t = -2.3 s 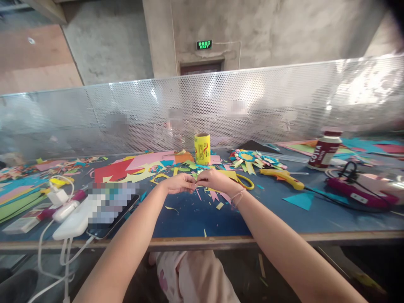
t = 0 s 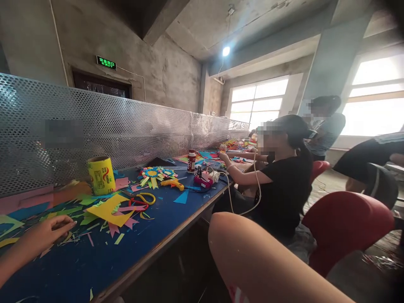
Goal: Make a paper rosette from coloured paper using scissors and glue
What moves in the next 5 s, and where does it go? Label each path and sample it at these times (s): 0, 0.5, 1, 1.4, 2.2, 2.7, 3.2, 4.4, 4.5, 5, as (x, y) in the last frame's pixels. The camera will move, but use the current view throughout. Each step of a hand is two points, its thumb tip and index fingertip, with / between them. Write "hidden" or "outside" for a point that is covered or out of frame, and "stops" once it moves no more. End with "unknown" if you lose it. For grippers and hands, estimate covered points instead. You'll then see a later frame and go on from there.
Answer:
green paper rosette with pink tails: (104, 210) (104, 210) (104, 210) (104, 210) (102, 211) (95, 213) (77, 198) (64, 226) stops
yellow paper strip: hidden hidden (43, 232) (48, 224) (49, 224) (46, 224) (55, 220) (78, 214) stops
yellow paper sheet with cut edge: (110, 209) (110, 209) (110, 209) (105, 211) (144, 186) stops

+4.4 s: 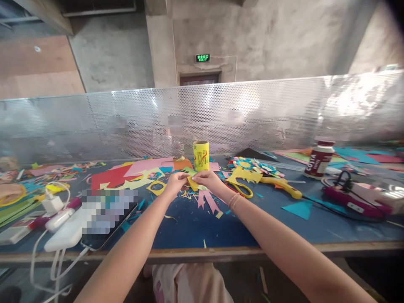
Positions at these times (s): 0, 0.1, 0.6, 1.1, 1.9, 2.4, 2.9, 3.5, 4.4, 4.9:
green paper rosette with pink tails: (198, 187) (198, 187) (198, 187) (198, 187) (202, 177) (202, 174) (191, 170) (196, 177) (200, 181) (202, 183)
yellow paper strip: (192, 182) (192, 181) (191, 180) (197, 173) (209, 162) (214, 160) (219, 158) (215, 158) (210, 165) (208, 170)
left hand: (191, 178)/(191, 177) (190, 178)/(192, 176) (189, 178)/(192, 175) (191, 189)/(189, 190) (192, 174)/(185, 168) (197, 177)/(195, 172) (187, 170)/(184, 169) (192, 175)/(189, 171) (196, 177)/(194, 173) (199, 179)/(196, 174)

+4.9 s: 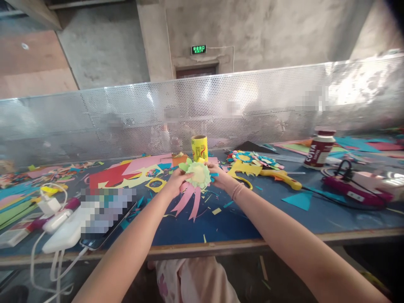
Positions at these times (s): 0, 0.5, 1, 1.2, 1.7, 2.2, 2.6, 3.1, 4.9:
green paper rosette with pink tails: (198, 178) (190, 166) (188, 165) (188, 165) (187, 166) (189, 169) (189, 171) (189, 171) (191, 185)
yellow paper strip: (206, 164) (205, 165) hidden hidden hidden (210, 162) (210, 160) (209, 160) (190, 167)
left hand: (196, 174)/(194, 169) (188, 166)/(187, 159) (187, 164)/(185, 157) (187, 165)/(186, 158) (186, 165)/(184, 158) (188, 167)/(187, 160) (189, 168)/(186, 160) (189, 167)/(184, 162) (192, 168)/(189, 172)
right hand: (199, 169)/(196, 166) (200, 169)/(202, 164) (196, 169)/(199, 165) (195, 169)/(198, 167) (197, 168)/(200, 165) (202, 168)/(204, 162) (205, 166)/(203, 161) (206, 166)/(202, 162) (199, 171)/(200, 171)

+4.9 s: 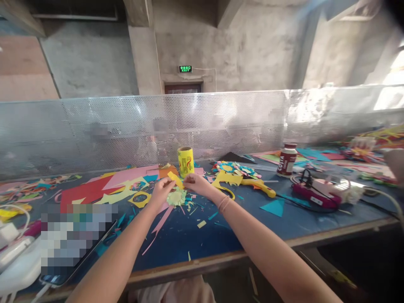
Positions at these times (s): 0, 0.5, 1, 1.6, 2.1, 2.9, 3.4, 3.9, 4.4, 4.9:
yellow paper strip: (175, 179) (171, 183) (171, 180) (175, 183) (177, 186) (177, 184) (174, 181) (174, 179) (181, 180) (185, 180)
yellow hot glue gun: (258, 185) (262, 178) (265, 172) (199, 166) (196, 169) (196, 169) (200, 167) (208, 175) (219, 184) (219, 184)
left hand: (177, 181)/(175, 184) (174, 186)/(172, 183) (174, 184)/(172, 185) (178, 186)/(175, 189) (182, 189)/(178, 193) (180, 187)/(176, 191) (178, 184)/(175, 186) (176, 183)/(176, 183) (184, 183)/(183, 184) (188, 183)/(185, 188)

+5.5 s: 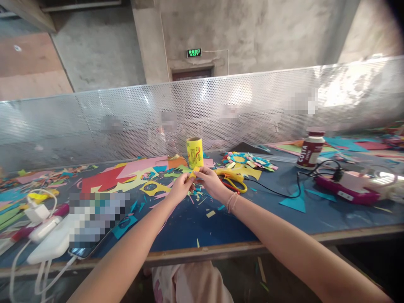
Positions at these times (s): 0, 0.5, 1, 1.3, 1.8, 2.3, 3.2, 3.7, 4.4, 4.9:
yellow paper strip: (194, 173) (194, 172) (194, 173) (194, 173) (193, 172) (179, 169) (184, 173) stops
yellow hot glue gun: (230, 175) (230, 175) (230, 175) (230, 175) (230, 175) (225, 172) (211, 174) (210, 160) stops
left hand: (198, 175)/(194, 181) (199, 176)/(194, 180) (198, 176)/(194, 180) (198, 176)/(195, 179) (197, 175)/(194, 177) (181, 172)/(179, 173) (185, 176)/(181, 178) stops
right hand: (194, 172)/(196, 174) (194, 171)/(197, 175) (195, 171)/(199, 174) (195, 170)/(199, 174) (194, 173)/(195, 174) (223, 175)/(230, 174) (214, 178)/(218, 179) (210, 168)/(215, 165) stops

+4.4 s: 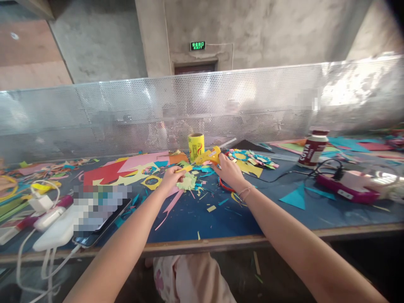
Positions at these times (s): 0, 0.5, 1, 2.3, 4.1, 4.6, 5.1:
yellow hot glue gun: (210, 156) (212, 154) (210, 155) (210, 155) (209, 155) (247, 156) (272, 170)
right hand: (213, 163)/(217, 160) (214, 162)/(218, 160) (213, 163)/(217, 161) (213, 163)/(218, 160) (214, 163)/(217, 161) (250, 160)/(251, 159) (273, 167)/(272, 165)

